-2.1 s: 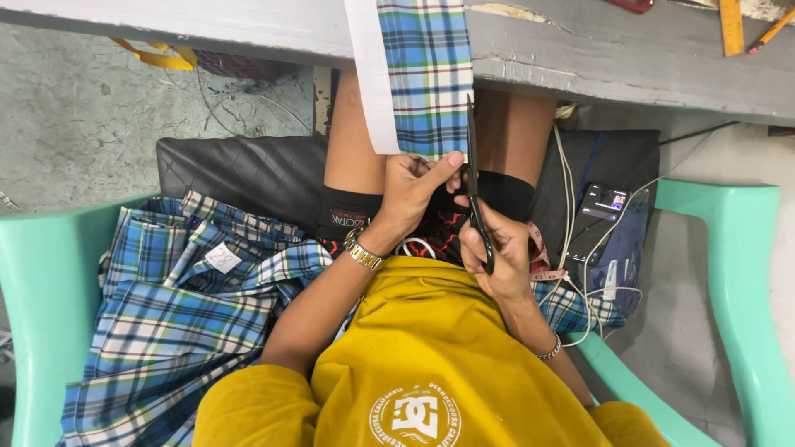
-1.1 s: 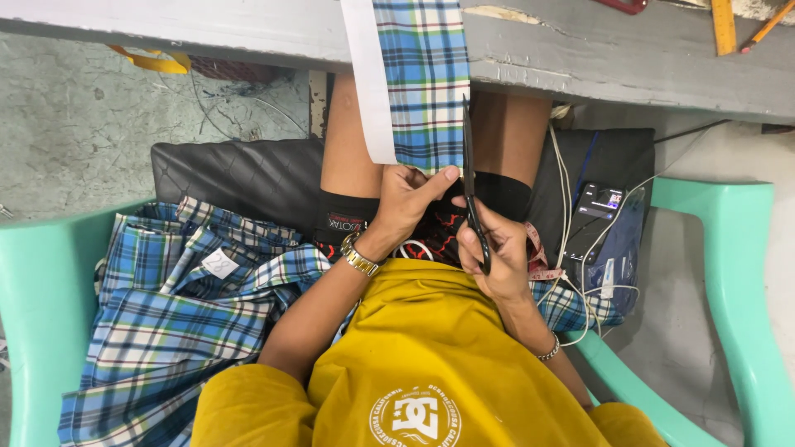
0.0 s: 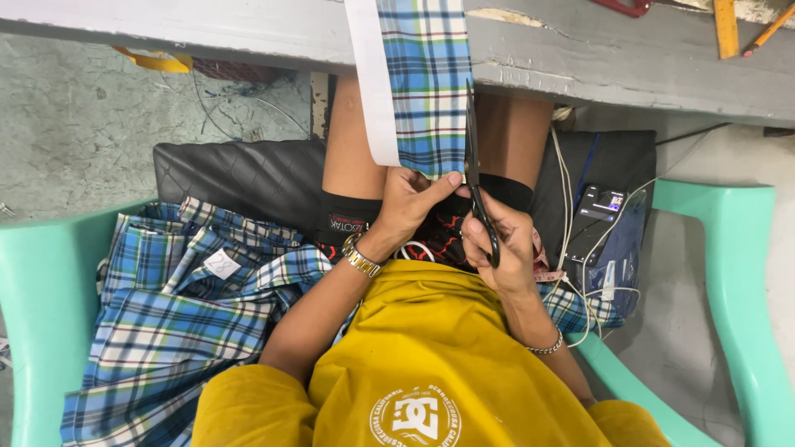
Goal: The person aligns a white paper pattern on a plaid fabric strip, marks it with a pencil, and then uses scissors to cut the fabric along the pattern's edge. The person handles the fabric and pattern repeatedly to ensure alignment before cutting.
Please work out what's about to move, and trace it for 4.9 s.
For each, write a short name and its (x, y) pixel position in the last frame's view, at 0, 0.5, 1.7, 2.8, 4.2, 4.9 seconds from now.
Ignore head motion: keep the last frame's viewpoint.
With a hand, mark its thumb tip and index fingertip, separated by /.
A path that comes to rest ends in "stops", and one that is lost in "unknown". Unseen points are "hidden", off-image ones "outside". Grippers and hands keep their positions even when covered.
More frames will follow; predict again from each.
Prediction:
black scissors: (473, 176) (473, 170) (476, 165) (472, 146) (467, 117) (465, 97)
left hand: (443, 186)/(441, 184) (446, 187)/(444, 184) (452, 185)/(449, 177) (455, 184)/(453, 172) (462, 182)/(460, 163) (459, 185)/(456, 165)
right hand: (470, 222)/(460, 192) (470, 215)/(460, 187) (476, 211)/(471, 212) (471, 190)/(466, 194) (467, 153)/(463, 166) (464, 135)/(461, 149)

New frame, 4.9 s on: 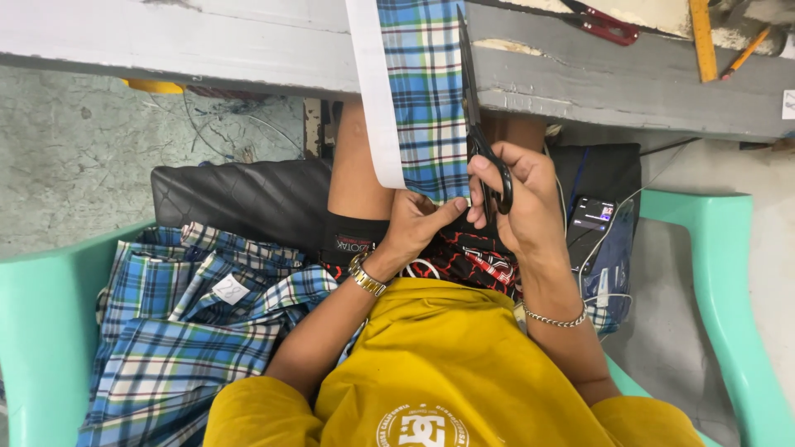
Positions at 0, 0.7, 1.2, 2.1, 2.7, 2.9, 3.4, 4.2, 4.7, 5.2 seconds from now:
black scissors: (475, 122) (471, 108) (484, 148) (496, 170) (495, 165) (495, 156) (492, 146) (498, 162) (496, 161) (495, 156)
blue plaid fabric strip with white pattern band: (416, 101) (416, 102) (429, 123) (449, 113) (444, 103) (445, 100) (443, 101) (451, 110) (448, 99) (447, 102)
left hand: (464, 203)/(461, 183) (474, 205)/(471, 176) (495, 248)/(496, 231) (474, 109)/(456, 53) (463, 106)/(431, 29) (467, 102)/(432, 32) (463, 103)/(431, 26) (484, 141)/(446, 59) (478, 99)/(442, 24) (470, 104)/(439, 26)
right hand: (475, 157)/(471, 170) (471, 145)/(465, 159) (488, 184)/(482, 193) (500, 208)/(494, 217) (495, 205)/(498, 217) (500, 196)/(493, 205) (496, 189)/(494, 201) (500, 205)/(506, 218) (500, 207)/(503, 216) (496, 200)/(502, 212)

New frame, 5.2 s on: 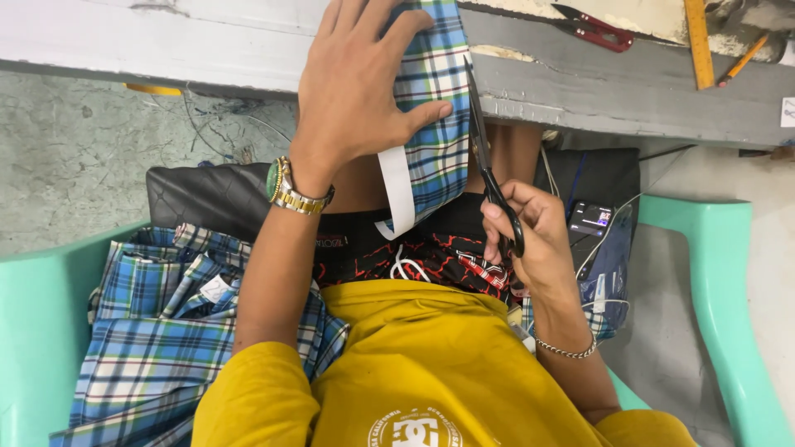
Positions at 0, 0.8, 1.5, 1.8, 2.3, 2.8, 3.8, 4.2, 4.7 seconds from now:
black scissors: (483, 159) (481, 147) (488, 177) (486, 171) (485, 157) (481, 144) (491, 166) (493, 161) (487, 151)
blue plaid fabric strip with white pattern band: (434, 104) (431, 105) (433, 121) (432, 126) (431, 126) (430, 129) stops
left hand: (457, 107)/(425, 28) (457, 109)/(422, 31) (452, 109)/(418, 40) (452, 108)/(417, 38) (452, 111)/(416, 36) (450, 113)/(415, 39) stops
right hand: (484, 204)/(490, 216) (477, 188)/(488, 204) (487, 218)/(495, 227) (486, 213)/(495, 225) (483, 200)/(494, 212) (482, 184)/(491, 200) (495, 215)/(504, 225) (498, 205)/(509, 216) (491, 197)/(504, 209)

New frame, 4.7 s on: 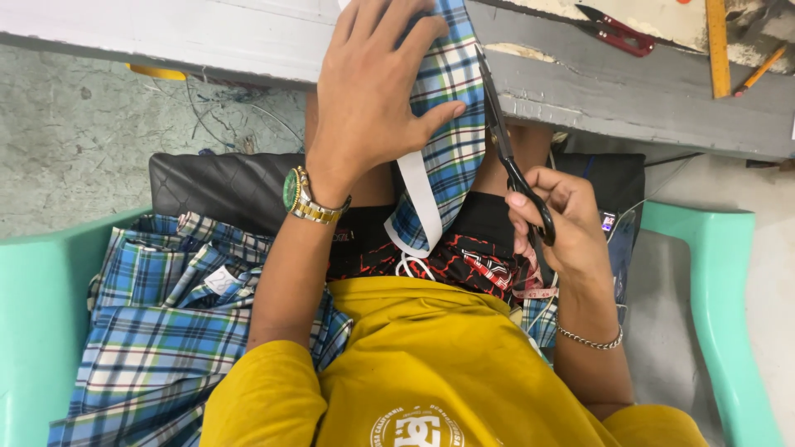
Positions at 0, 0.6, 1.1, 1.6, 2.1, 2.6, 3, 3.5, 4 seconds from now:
black scissors: (504, 149) (502, 144) (501, 136) (507, 138) (506, 155) (505, 145) (504, 141) (501, 132) (503, 149)
left hand: (470, 100)/(439, 34) (470, 101)/(439, 35) (468, 104)/(439, 34) (479, 110)/(441, 45) (467, 87)/(436, 27) (466, 87)/(435, 25) (466, 89)/(435, 25) (467, 88)/(433, 24) (466, 113)/(427, 53)
right hand: (506, 196)/(518, 208) (503, 191)/(515, 204) (502, 179)/(516, 191) (507, 181)/(521, 193) (510, 203)/(521, 212) (507, 194)/(521, 206) (506, 188)/(518, 199) (503, 177)/(516, 189) (504, 196)/(516, 202)

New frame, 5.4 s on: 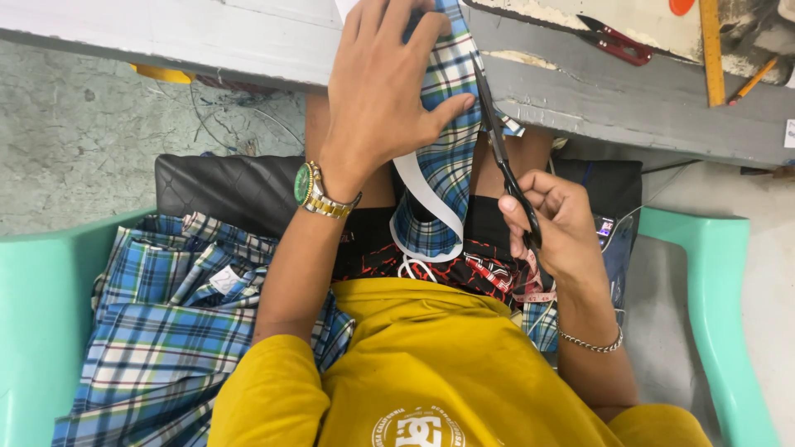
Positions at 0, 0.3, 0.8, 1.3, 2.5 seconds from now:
black scissors: (499, 154) (500, 146) (496, 138) (496, 140) (503, 170)
left hand: (475, 90)/(437, 35) (474, 96)/(436, 33) (474, 92)/(433, 30) (479, 105)/(439, 38) (480, 94)/(432, 38)
right hand: (500, 200)/(512, 211) (502, 192)/(515, 203) (495, 184)/(508, 195) (494, 184)/(508, 193) (501, 215)/(515, 225)

